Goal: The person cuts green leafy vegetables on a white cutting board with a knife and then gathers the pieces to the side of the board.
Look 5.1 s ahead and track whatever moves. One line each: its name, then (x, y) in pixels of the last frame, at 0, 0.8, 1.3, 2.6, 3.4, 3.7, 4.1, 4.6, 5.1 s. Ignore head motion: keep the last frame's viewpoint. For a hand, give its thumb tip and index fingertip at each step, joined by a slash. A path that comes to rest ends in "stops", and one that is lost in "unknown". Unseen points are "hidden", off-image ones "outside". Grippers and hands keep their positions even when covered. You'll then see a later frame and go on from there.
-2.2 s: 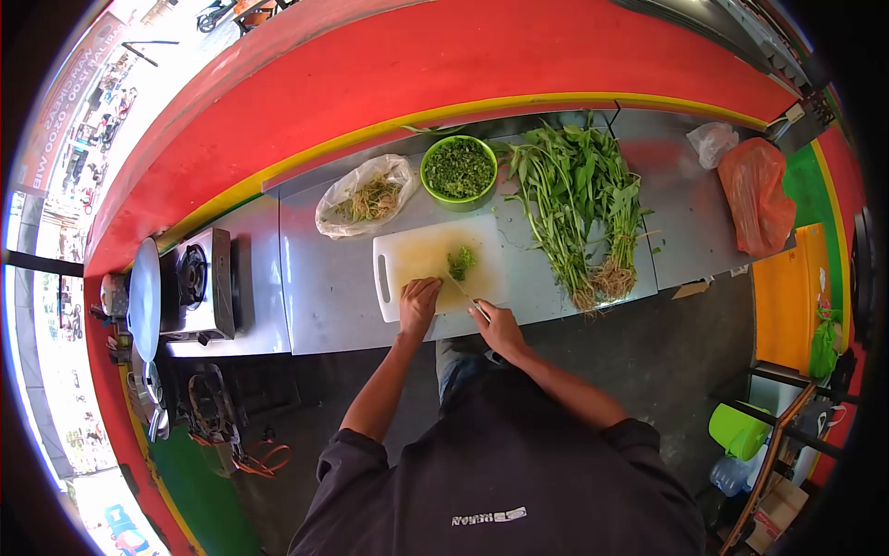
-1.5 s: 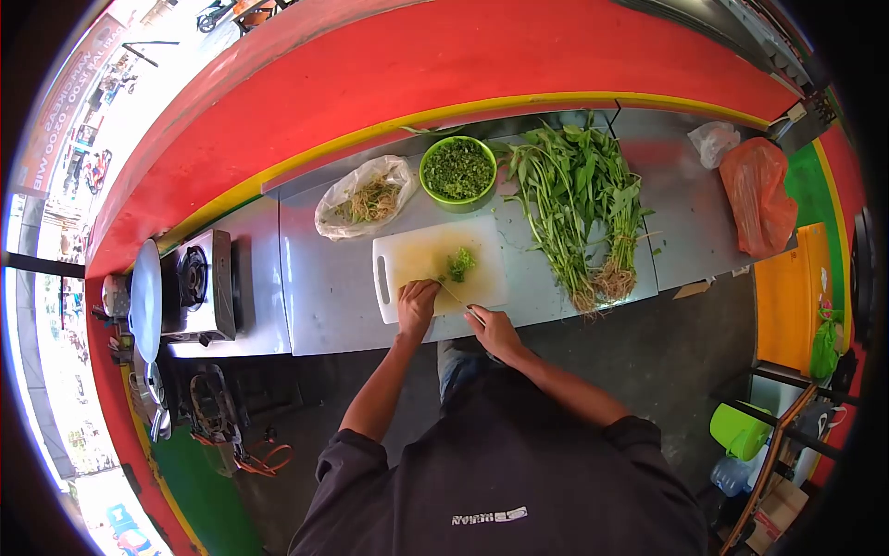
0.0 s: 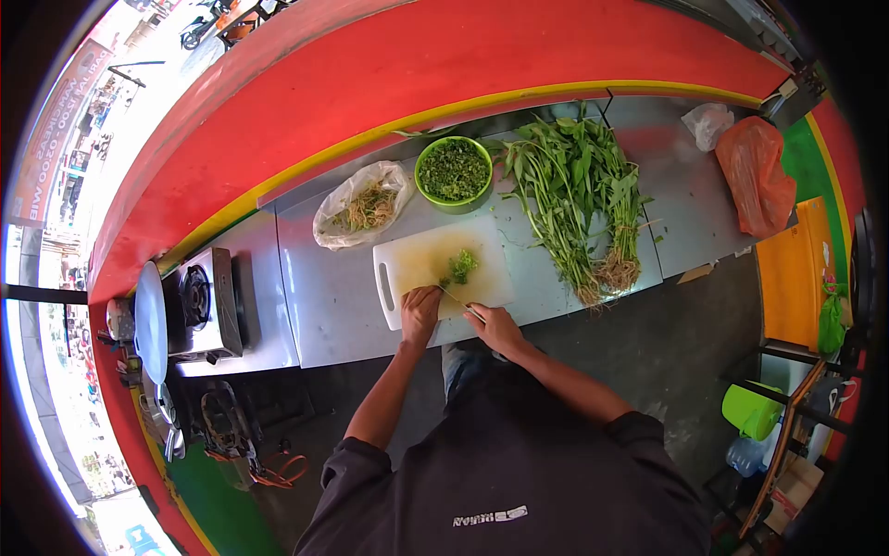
left hand: (439, 293)/(440, 287) (439, 294)/(440, 287) (436, 294)/(441, 288) (436, 296)/(437, 289) (434, 298)/(434, 293) (434, 300)/(435, 294) (434, 302)/(435, 294) (434, 311)/(435, 295) (439, 315)/(433, 295)

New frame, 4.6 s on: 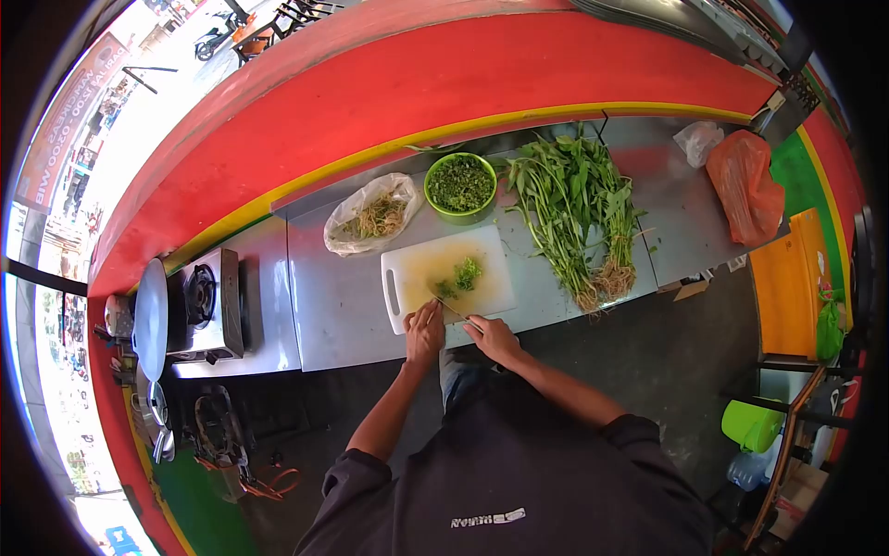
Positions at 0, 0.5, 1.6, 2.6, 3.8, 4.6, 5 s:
kitchen knife: (457, 314) (459, 317) (462, 320) (468, 297) (479, 322) (485, 312) (492, 306)
left hand: (439, 316)/(440, 300) (443, 319)/(438, 300) (451, 327)/(439, 303) (456, 327)/(442, 293) (453, 286)/(453, 270) (460, 285)/(448, 247) (466, 290)/(460, 254)
right hand: (464, 324)/(468, 315) (464, 324)/(469, 317) (468, 327)/(473, 320) (472, 317)/(476, 310) (475, 335)/(485, 327) (483, 322)/(494, 314) (493, 313)/(504, 304)

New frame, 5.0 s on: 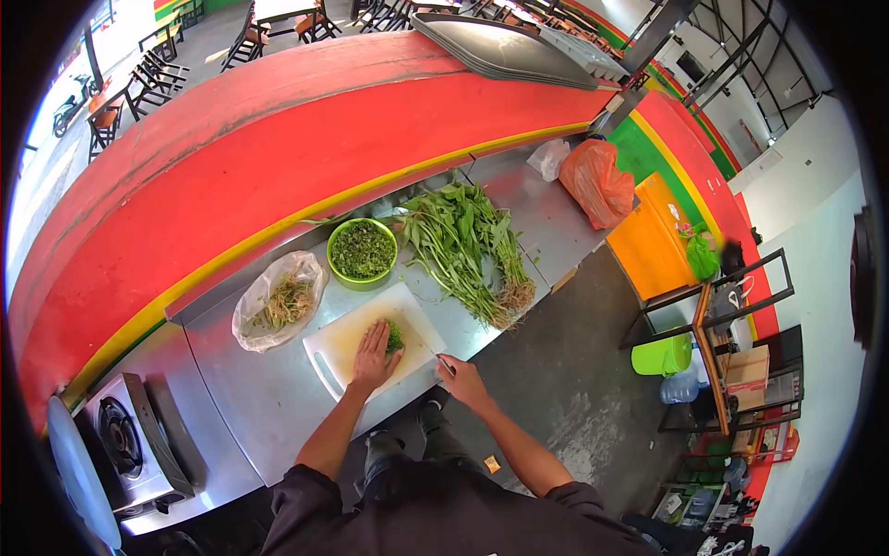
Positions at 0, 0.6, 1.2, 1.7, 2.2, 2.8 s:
kitchen knife: (432, 353) (434, 374) (422, 383) (431, 367) (444, 366) (439, 376)
left hand: (400, 348)/(383, 317) (411, 336)/(401, 310) (405, 349)/(377, 325) (366, 364)/(343, 347) (329, 382)/(320, 382) (354, 367)/(350, 366)
right hand: (437, 358)/(441, 347) (441, 397)/(444, 392) (425, 400)/(429, 391) (438, 391)/(439, 386) (446, 393)/(444, 387) (448, 401)/(444, 395)

